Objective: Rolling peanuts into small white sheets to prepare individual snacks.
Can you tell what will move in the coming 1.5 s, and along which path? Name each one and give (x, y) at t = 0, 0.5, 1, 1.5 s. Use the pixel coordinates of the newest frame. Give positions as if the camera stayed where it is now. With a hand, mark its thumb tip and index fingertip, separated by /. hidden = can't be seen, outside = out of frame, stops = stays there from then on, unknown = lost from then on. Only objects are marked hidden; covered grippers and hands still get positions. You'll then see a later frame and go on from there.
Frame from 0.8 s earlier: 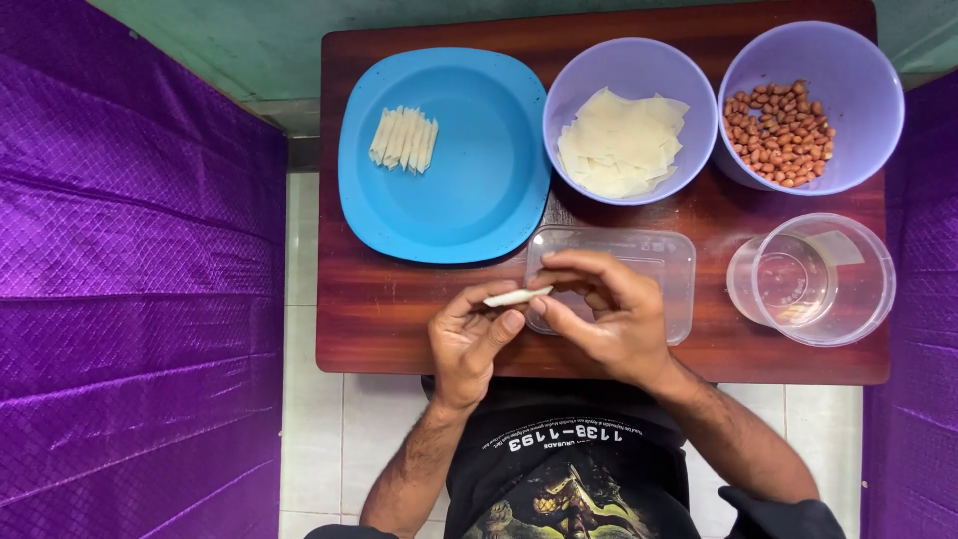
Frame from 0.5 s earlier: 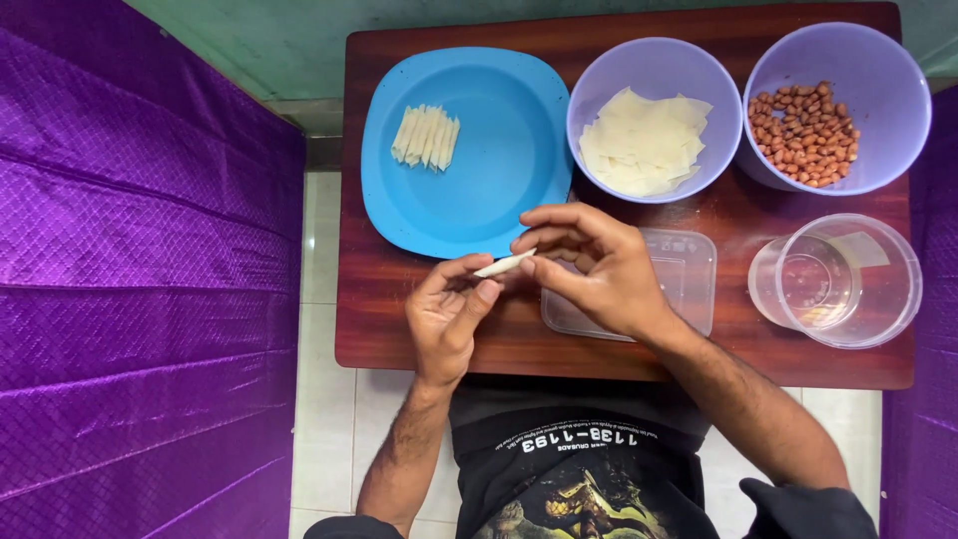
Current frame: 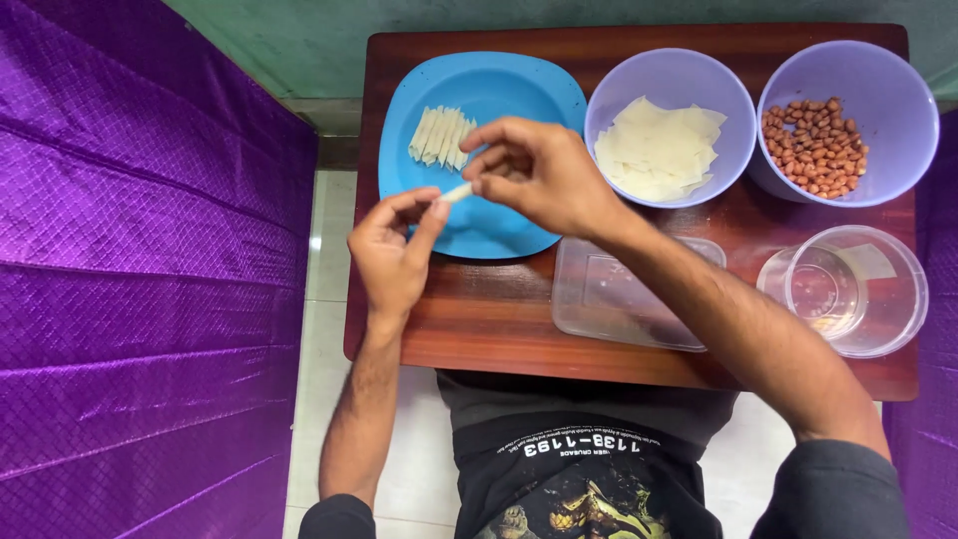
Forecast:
rolled white snack: (457, 193) (412, 128) stops
left hand: (447, 201)/(436, 188) (403, 130)/(401, 130) (405, 140)/(403, 138) (387, 134)/(403, 116)
right hand: (478, 187)/(461, 148) (428, 109)/(404, 91) (425, 104)/(399, 86) (421, 98)/(391, 82)

